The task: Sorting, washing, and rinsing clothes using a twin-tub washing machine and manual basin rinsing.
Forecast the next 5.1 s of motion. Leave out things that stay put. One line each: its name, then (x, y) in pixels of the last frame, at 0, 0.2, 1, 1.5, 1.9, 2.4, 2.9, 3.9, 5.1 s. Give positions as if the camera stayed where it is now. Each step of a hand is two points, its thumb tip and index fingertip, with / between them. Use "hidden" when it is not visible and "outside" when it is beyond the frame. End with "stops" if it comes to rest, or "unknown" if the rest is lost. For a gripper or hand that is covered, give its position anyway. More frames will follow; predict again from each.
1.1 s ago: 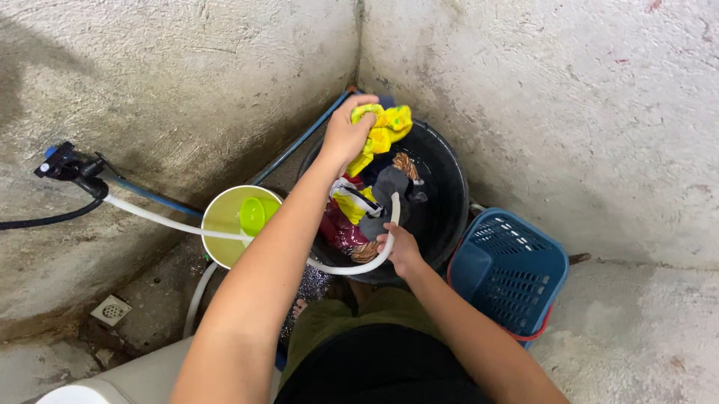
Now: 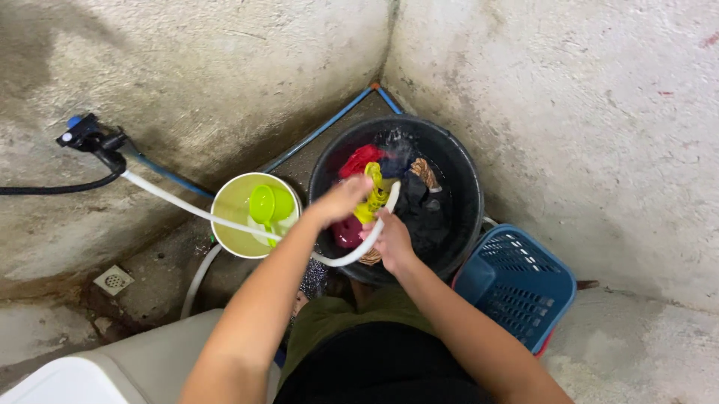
white water hose: (264, 235) (268, 237) (264, 246) (258, 245) (274, 227) (281, 270) (288, 270) (297, 268) (249, 258)
bunch of purple and brown clothes: hidden hidden hidden outside outside outside outside outside (368, 224)
left hand: (370, 185)/(370, 190) (368, 228)/(375, 234) (342, 245)/(349, 244) (341, 250)/(337, 238) (275, 262)/(271, 244) outside outside outside (373, 217)/(381, 209)
right hand: (385, 212)/(373, 217) (382, 202)/(367, 207) (395, 186)/(384, 186) (354, 209)/(346, 211) (367, 215)/(362, 220) (389, 225)/(385, 227) (405, 224)/(397, 227) (420, 215)/(409, 222) (411, 230)/(403, 232)

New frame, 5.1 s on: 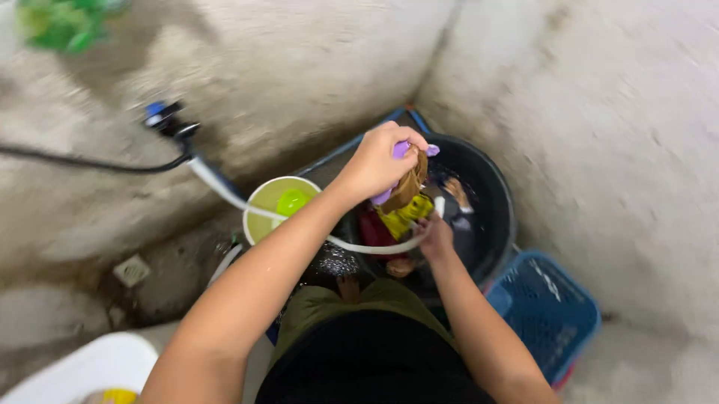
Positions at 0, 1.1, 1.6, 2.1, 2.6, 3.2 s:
white water hose: (281, 218) (306, 220) (239, 251) (140, 328) (125, 319) (130, 314)
bunch of purple and brown clothes: (402, 174) (425, 197) stops
pink patterned cloth: outside outside outside outside outside (202, 386)
left hand: (413, 148)/(421, 143) (257, 193)/(256, 181) (172, 364)/(159, 360) (218, 370)/(197, 371) (249, 366)/(236, 354) (222, 340)/(205, 331)
right hand: (435, 209)/(428, 211) (399, 207)/(395, 210) (281, 270)/(278, 257) outside outside (146, 394)/(151, 388)

